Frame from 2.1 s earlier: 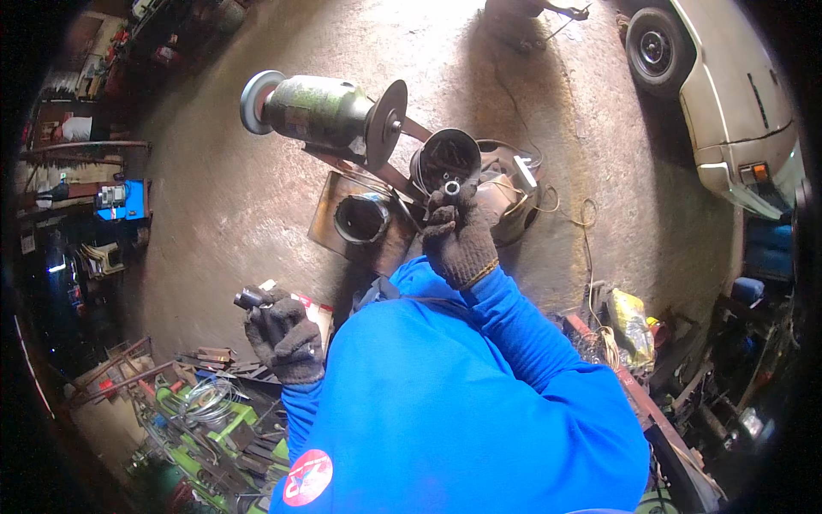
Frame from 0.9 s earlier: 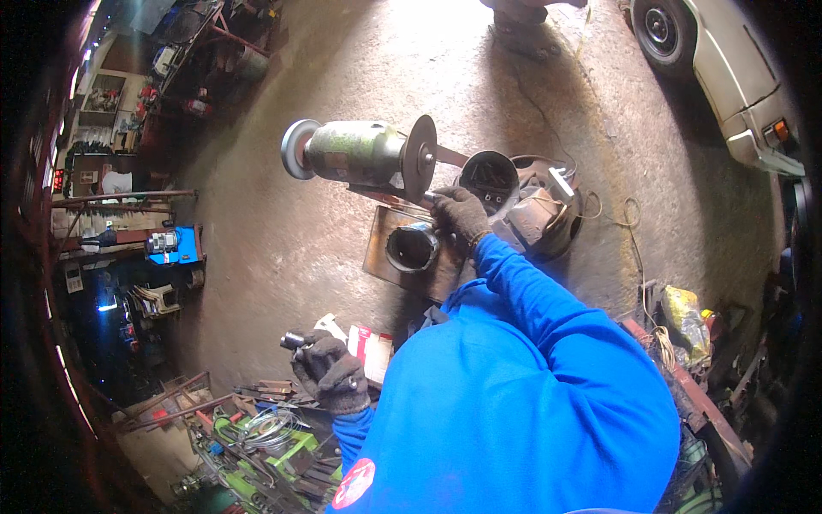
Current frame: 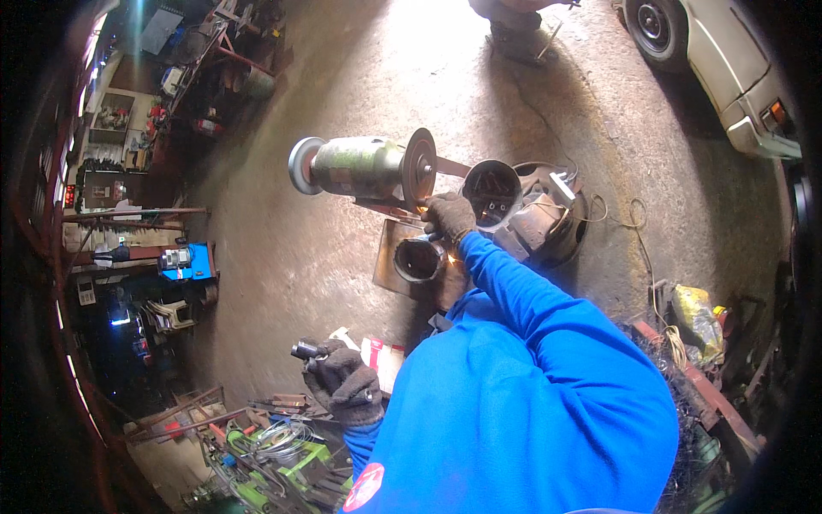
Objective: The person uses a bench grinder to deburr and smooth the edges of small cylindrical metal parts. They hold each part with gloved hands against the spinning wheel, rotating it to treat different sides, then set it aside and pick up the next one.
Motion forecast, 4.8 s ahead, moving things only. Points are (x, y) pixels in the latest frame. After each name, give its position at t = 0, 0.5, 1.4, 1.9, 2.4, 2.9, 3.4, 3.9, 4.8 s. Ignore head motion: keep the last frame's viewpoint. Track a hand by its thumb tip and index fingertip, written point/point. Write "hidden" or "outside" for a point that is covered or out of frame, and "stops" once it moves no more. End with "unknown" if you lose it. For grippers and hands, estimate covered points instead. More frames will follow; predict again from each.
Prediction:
right hand: (427, 200)/(423, 203) (426, 205)/(425, 200) (424, 204)/(423, 197) (426, 199)/(422, 203) (426, 207)/(424, 200) (429, 211)/(428, 200) (438, 204)/(432, 195) (443, 203)/(434, 196) (435, 203)/(431, 198)

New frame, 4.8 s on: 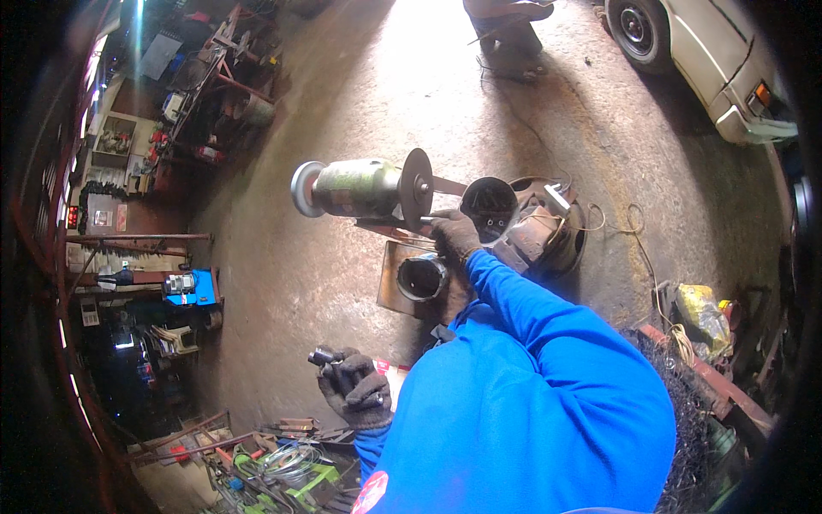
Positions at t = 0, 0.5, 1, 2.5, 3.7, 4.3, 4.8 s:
right hand: (433, 222)/(429, 217) (422, 222)/(421, 216) (425, 222)/(421, 215) (424, 225)/(422, 216) (429, 211)/(424, 211) (450, 226)/(436, 220) (454, 216)/(440, 213)

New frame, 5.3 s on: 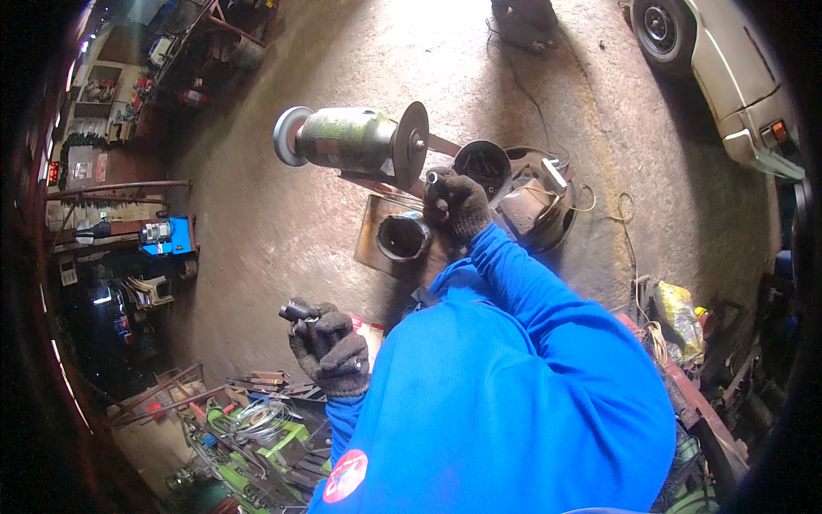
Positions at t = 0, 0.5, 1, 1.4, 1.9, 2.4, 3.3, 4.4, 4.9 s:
small metal tube: (435, 180) (424, 181) stops
right hand: (448, 181)/(431, 173) (424, 186)/(419, 175) stops

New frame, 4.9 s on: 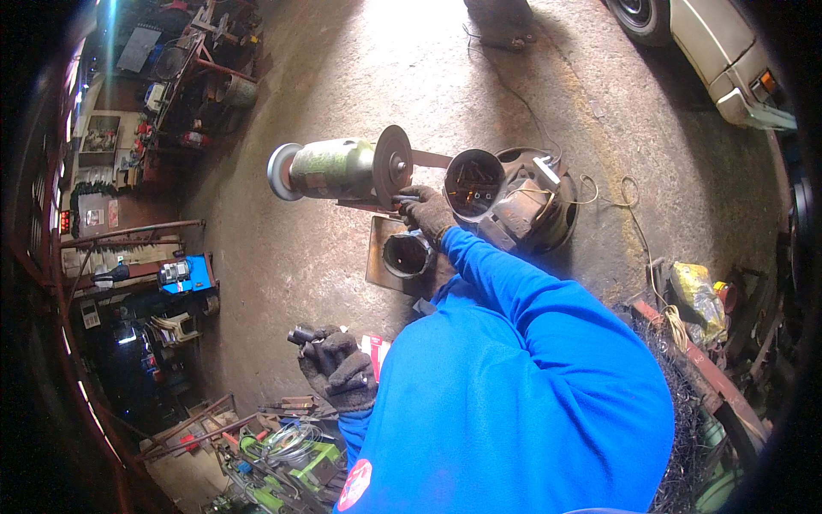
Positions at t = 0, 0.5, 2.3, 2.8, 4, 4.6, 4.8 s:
right hand: (406, 205)/(400, 194) (406, 201)/(400, 192) (407, 208)/(400, 194) (408, 204)/(400, 193) (413, 194)/(408, 191) (419, 187)/(407, 188) (426, 184)/(408, 188)

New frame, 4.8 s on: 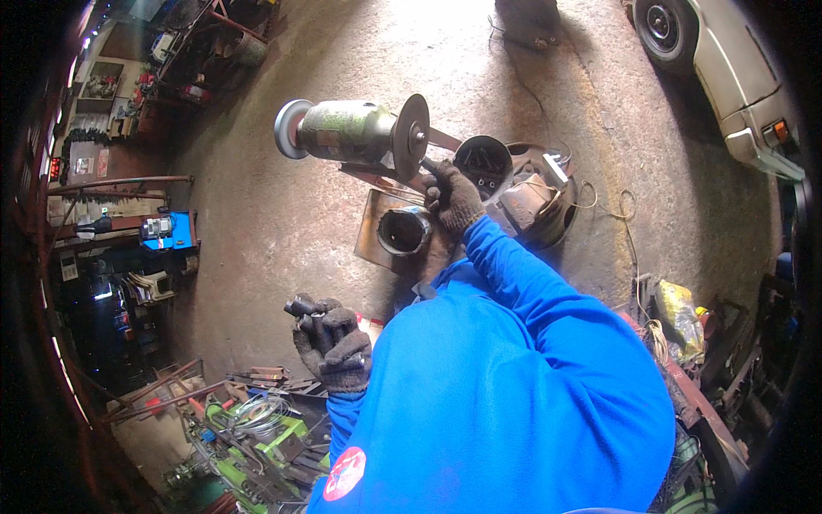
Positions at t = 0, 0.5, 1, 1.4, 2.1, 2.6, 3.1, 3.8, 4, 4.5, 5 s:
right hand: (444, 160)/(425, 163) (442, 159)/(428, 161) (429, 175)/(424, 163) (425, 177)/(420, 165) stops

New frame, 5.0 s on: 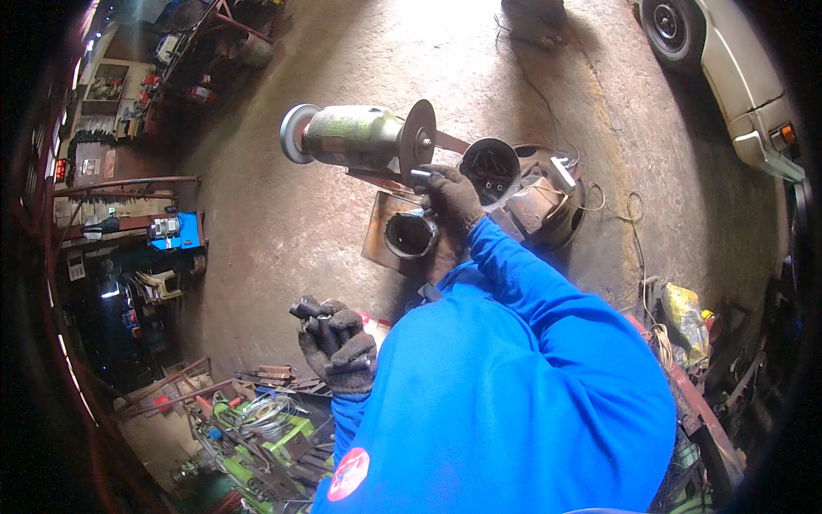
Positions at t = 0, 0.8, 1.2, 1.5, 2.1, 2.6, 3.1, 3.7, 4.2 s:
right hand: (429, 182)/(422, 170) (450, 180)/(429, 172) (450, 171)/(430, 169) (454, 166)/(429, 168) (434, 177)/(429, 167) (427, 185)/(420, 173) stops

